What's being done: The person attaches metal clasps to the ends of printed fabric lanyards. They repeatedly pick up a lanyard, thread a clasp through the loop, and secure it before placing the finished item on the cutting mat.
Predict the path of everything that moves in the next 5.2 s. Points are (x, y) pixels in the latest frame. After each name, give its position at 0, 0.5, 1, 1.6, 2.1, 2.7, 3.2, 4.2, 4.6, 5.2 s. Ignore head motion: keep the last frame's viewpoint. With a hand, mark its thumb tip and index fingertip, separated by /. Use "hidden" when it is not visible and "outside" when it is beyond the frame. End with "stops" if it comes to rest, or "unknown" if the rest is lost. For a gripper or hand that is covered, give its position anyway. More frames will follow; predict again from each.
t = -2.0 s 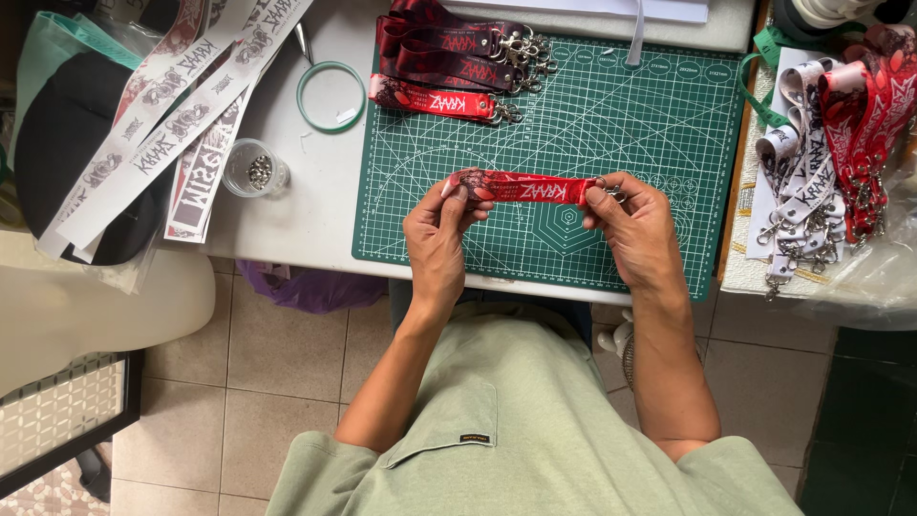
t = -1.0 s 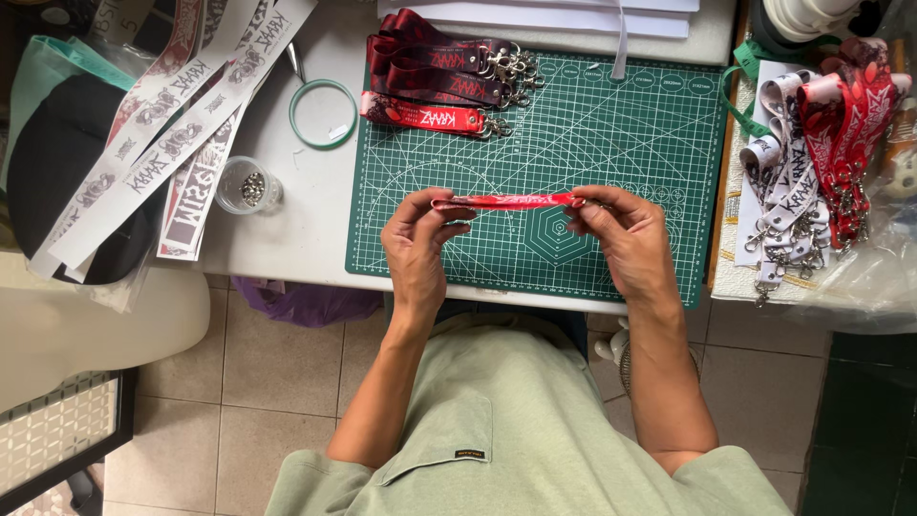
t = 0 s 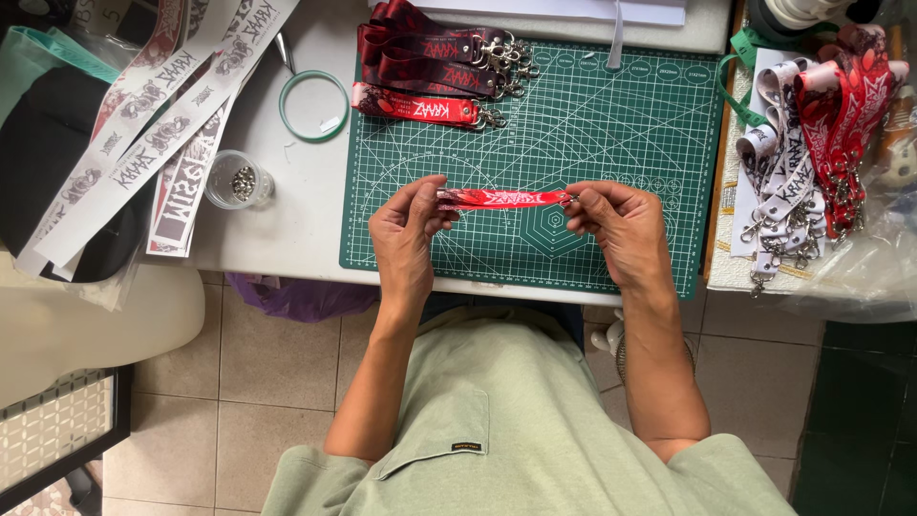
red printed lanyard with metal clasp: (504, 198) (506, 197) (503, 192) (503, 195) (511, 180) (509, 187) (501, 183) (494, 188) (491, 189) (485, 196)
left hand: (427, 186)/(444, 178) (429, 189)/(442, 176) (431, 188)/(425, 163) (427, 198)/(426, 190) (403, 184)/(407, 174) (536, 199)/(572, 210) (434, 172)/(466, 162) (429, 192)/(430, 176) stops
right hand: (585, 193)/(571, 188) (583, 196)/(574, 189) (583, 199)/(581, 182) (592, 202)/(604, 205) (594, 199)/(599, 192) (578, 220)/(576, 217) (595, 189)/(595, 188) (580, 194)/(578, 182) (579, 191)/(578, 180) (578, 193)/(574, 187)

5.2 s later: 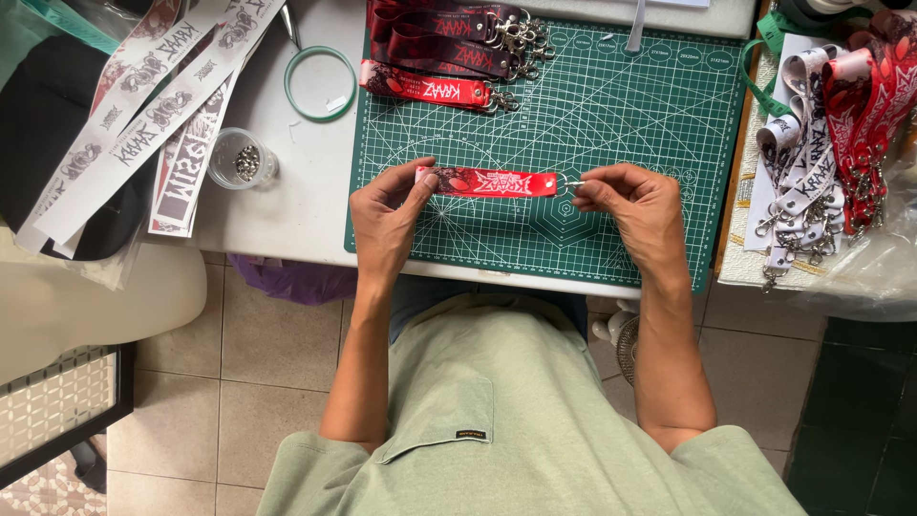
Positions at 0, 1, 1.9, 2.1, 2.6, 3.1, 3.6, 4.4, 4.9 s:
red printed lanyard with metal clasp: (494, 182) (427, 84) stops
red printed lanyard with metal clasp: hidden hidden (877, 106) (877, 106) (901, 98) (485, 184) (478, 185) stops
left hand: (433, 176)/(432, 157) (362, 48)/(353, 38) (364, 80)/(357, 65) (410, 107)/(404, 106) (434, 114)/(418, 116) (497, 189)/(528, 183) (511, 199)/(512, 181) (505, 196)/(509, 190) (508, 198)/(513, 192)
right hand: (588, 182)/(584, 176) (493, 92)/(493, 85) (685, 129)/(689, 112) (851, 157)/(857, 143) (872, 141)/(910, 129) (530, 214)/(542, 178) (541, 199)/(539, 178) (536, 192)/(537, 181) (539, 192)/(534, 177)

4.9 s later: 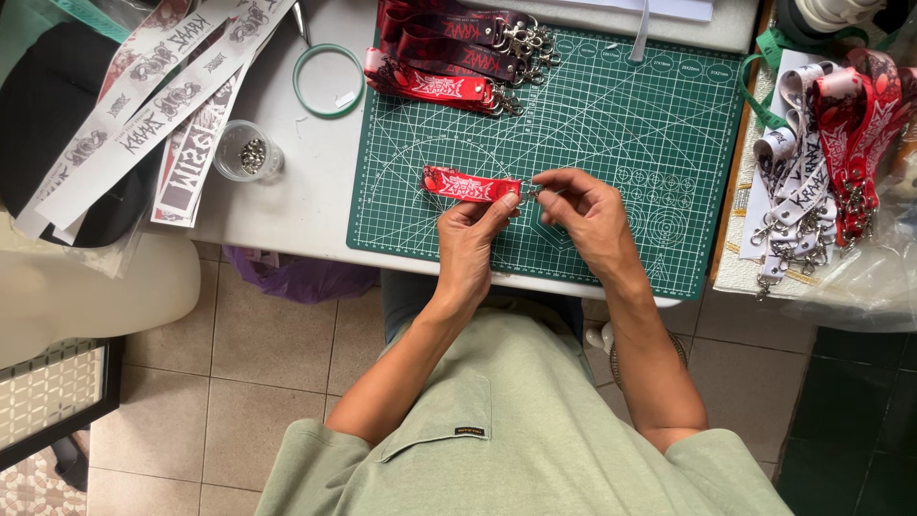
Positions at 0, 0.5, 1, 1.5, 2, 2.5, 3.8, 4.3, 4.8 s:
red printed lanyard with metal clasp: (476, 186) (502, 169) (501, 170) (526, 169) (536, 174) (538, 174) (520, 174) (519, 176) (519, 188)
left hand: (510, 201)/(514, 195) (429, 169)/(437, 160) (430, 171)/(432, 161) (455, 185)/(454, 173) (459, 198)/(464, 185) (461, 200)/(463, 185) (444, 192)/(446, 178) (442, 192)/(440, 168) (440, 190)/(449, 194)
right hand: (540, 196)/(536, 181) (571, 183)/(569, 184) (574, 180)/(570, 176) (601, 158)/(597, 151) (610, 151)/(609, 139) (615, 150)/(612, 138) (603, 171)/(601, 157) (602, 172)/(599, 158) (606, 167)/(600, 173)

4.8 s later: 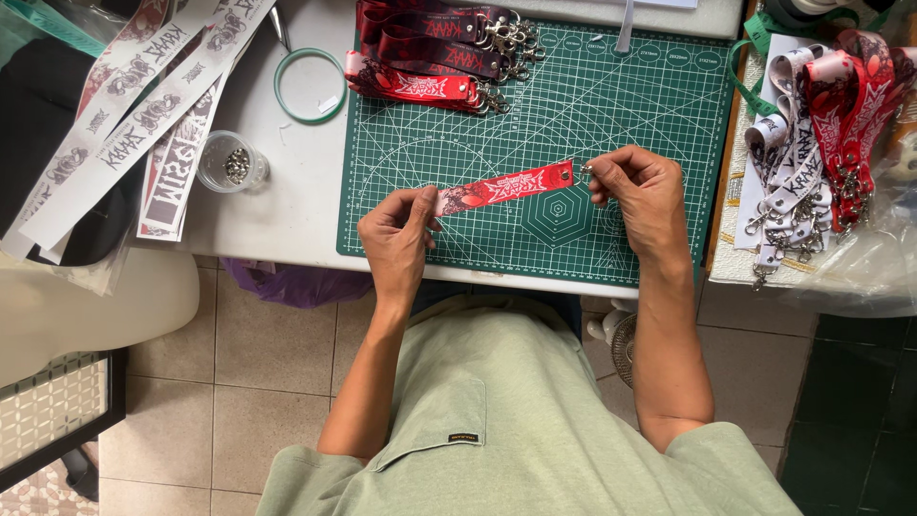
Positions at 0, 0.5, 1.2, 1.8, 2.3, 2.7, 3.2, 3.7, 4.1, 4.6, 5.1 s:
red printed lanyard with metal clasp: (509, 186) (545, 199) (490, 181) (499, 182) (504, 179) (506, 172) (510, 178) (516, 179) (514, 177) (515, 178) (512, 188)
left hand: (430, 191)/(439, 195) (486, 217)/(479, 197) (440, 172)/(446, 172) (443, 178)/(445, 177) (442, 178)/(448, 175) (452, 184)/(445, 176) (456, 188)/(449, 164) (460, 192)/(454, 166) (461, 192)/(455, 166) (455, 192)/(455, 170) (445, 186)/(448, 169)
right hand: (597, 160)/(591, 167) (604, 162)/(592, 161) (551, 189)/(542, 189) (569, 173)/(561, 176) (575, 169)/(567, 175) (574, 174)/(569, 166) (575, 172)/(574, 153) (581, 171)/(582, 154) (586, 182)/(585, 171) (584, 192)/(583, 182) (588, 182)/(584, 174)

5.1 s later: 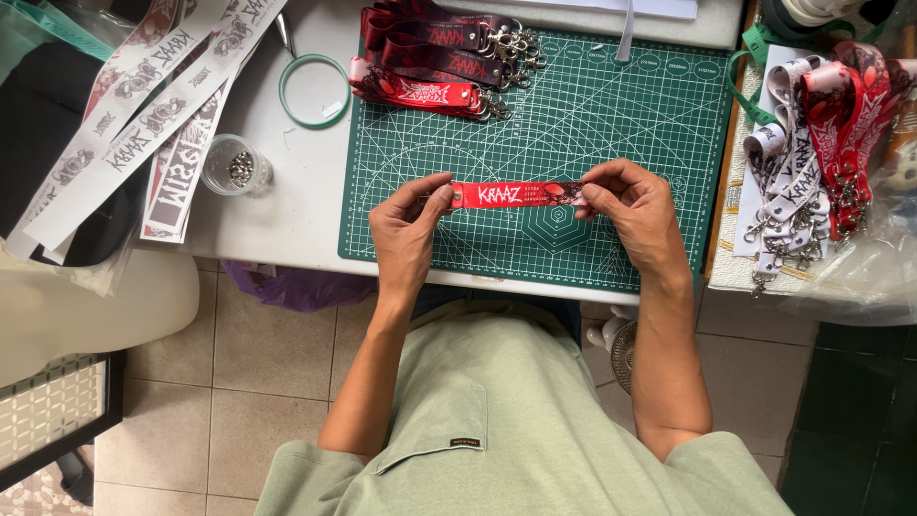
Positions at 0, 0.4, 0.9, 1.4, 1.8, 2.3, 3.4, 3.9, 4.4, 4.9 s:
red printed lanyard with metal clasp: (513, 193) (511, 193) (514, 184) (484, 198) (524, 254) (552, 246) (429, 82) stops
red printed lanyard with metal clasp: hidden hidden hidden hidden hidden hidden (861, 122) (861, 122) (861, 122) (877, 104)
left hand: (447, 191)/(450, 174) (444, 189)/(447, 176) (451, 199)/(452, 173) (455, 194)/(462, 193) (553, 267)/(556, 174) (565, 263)/(564, 217) (370, 71)/(345, 47) (466, 154)/(440, 152) (474, 138)/(451, 143) (486, 154)/(464, 148)
right hand: (588, 188)/(584, 180) (587, 189)/(585, 177) (588, 198)/(585, 170) (582, 194)/(569, 198) (549, 241)/(543, 222) (593, 219)/(600, 211) (504, 75)/(503, 64) (541, 57)/(543, 40) (835, 174)/(872, 162) (849, 139)/(894, 125)

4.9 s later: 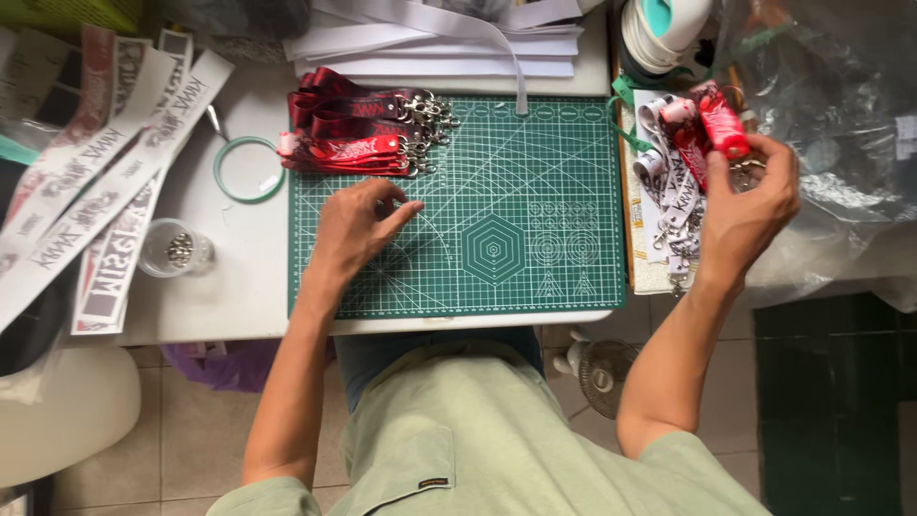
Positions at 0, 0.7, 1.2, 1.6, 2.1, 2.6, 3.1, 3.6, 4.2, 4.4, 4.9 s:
red printed lanyard with metal clasp: (722, 126) (419, 235) (432, 225) (429, 226) (428, 227) (429, 227) (433, 227) (435, 225) (440, 232) (439, 231) (425, 231)
left hand: (421, 206)/(400, 204) (424, 226)/(440, 217) (373, 219)/(379, 212) (372, 221)/(379, 221) (372, 226)/(375, 220) (374, 229)/(372, 210) (373, 227)/(374, 210) (381, 225)/(383, 212) (381, 222)/(384, 244) (379, 223)/(382, 231) (367, 222)/(367, 225)
right hand: (715, 155)/(742, 140) (474, 237)/(466, 225) (496, 219)/(490, 209) (498, 224)/(491, 214) (498, 237)/(495, 224) (503, 227)/(499, 217) (508, 225)/(501, 217) (502, 235)/(497, 217) (508, 216)/(502, 215) (505, 219)/(499, 213) (494, 231)/(491, 218)

